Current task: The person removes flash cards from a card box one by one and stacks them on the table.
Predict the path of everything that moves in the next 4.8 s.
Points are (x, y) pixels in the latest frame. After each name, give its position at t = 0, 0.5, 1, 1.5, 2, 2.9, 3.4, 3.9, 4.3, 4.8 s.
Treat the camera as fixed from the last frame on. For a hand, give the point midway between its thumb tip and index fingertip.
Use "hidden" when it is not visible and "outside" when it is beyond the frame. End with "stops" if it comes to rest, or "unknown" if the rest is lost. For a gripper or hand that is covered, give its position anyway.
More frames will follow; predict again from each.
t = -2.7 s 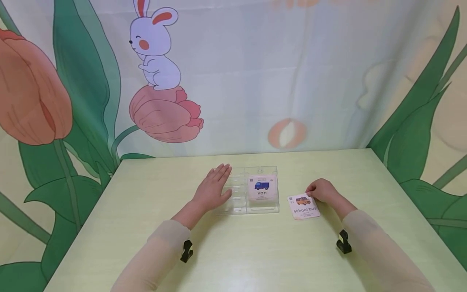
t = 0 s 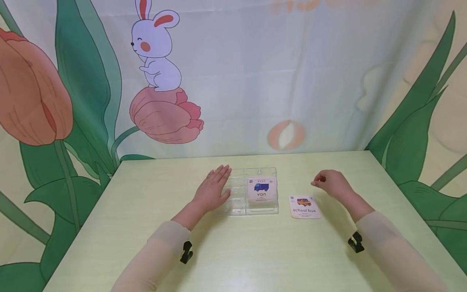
right hand: (299, 179) (295, 170) (284, 168) (273, 172) (265, 175) (262, 176) (263, 176) (263, 175) (263, 173) (263, 170)

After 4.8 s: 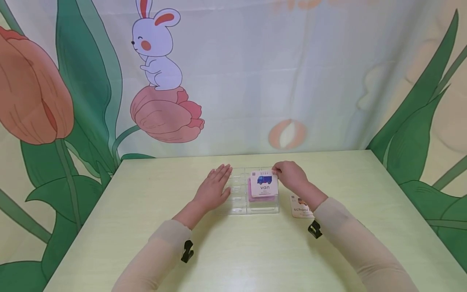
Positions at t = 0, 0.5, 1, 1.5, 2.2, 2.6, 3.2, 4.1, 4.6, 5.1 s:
van flash card: (264, 183) (265, 181) (265, 180) (266, 176) (267, 172) (267, 169) (270, 162) (288, 161) (299, 164) (304, 168)
right hand: (264, 169) (265, 168) (264, 165) (266, 161) (268, 159) (269, 156) (271, 149) (289, 150) (299, 153) (303, 157)

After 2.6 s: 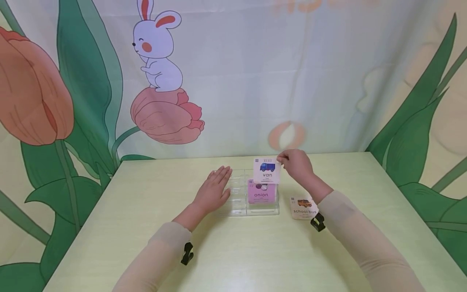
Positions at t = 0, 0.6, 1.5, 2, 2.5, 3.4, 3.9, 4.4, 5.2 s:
van flash card: (267, 170) (270, 164) (288, 163) (298, 166) (303, 169) (307, 181) (307, 191) (305, 199) (304, 204)
right hand: (269, 157) (271, 151) (289, 152) (299, 155) (303, 158) (305, 166) (303, 174) (301, 182) (299, 187)

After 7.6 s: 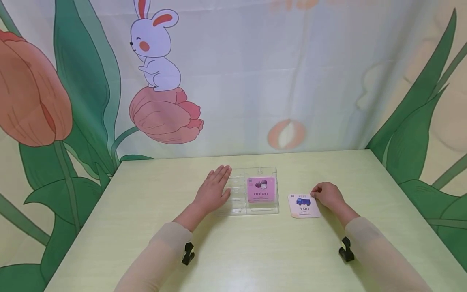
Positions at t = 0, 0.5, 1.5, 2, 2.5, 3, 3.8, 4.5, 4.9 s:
right hand: (299, 189) (300, 187) (298, 169) (291, 166) (279, 169) (271, 171) (263, 174) stops

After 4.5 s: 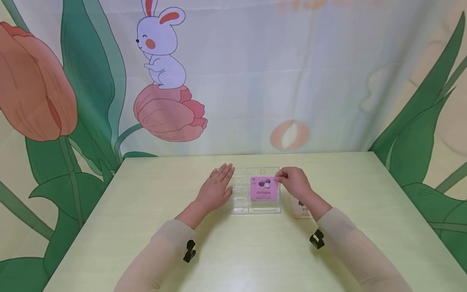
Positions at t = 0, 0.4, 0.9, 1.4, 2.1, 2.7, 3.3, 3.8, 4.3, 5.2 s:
pink onion flash card: (264, 189) (265, 188) (266, 187) (266, 185) (266, 179) (267, 176) (269, 172) (270, 169) (271, 167) (279, 162)
right hand: (267, 175) (267, 174) (268, 173) (268, 172) (268, 167) (269, 163) (271, 159) (272, 156) (274, 155) (281, 151)

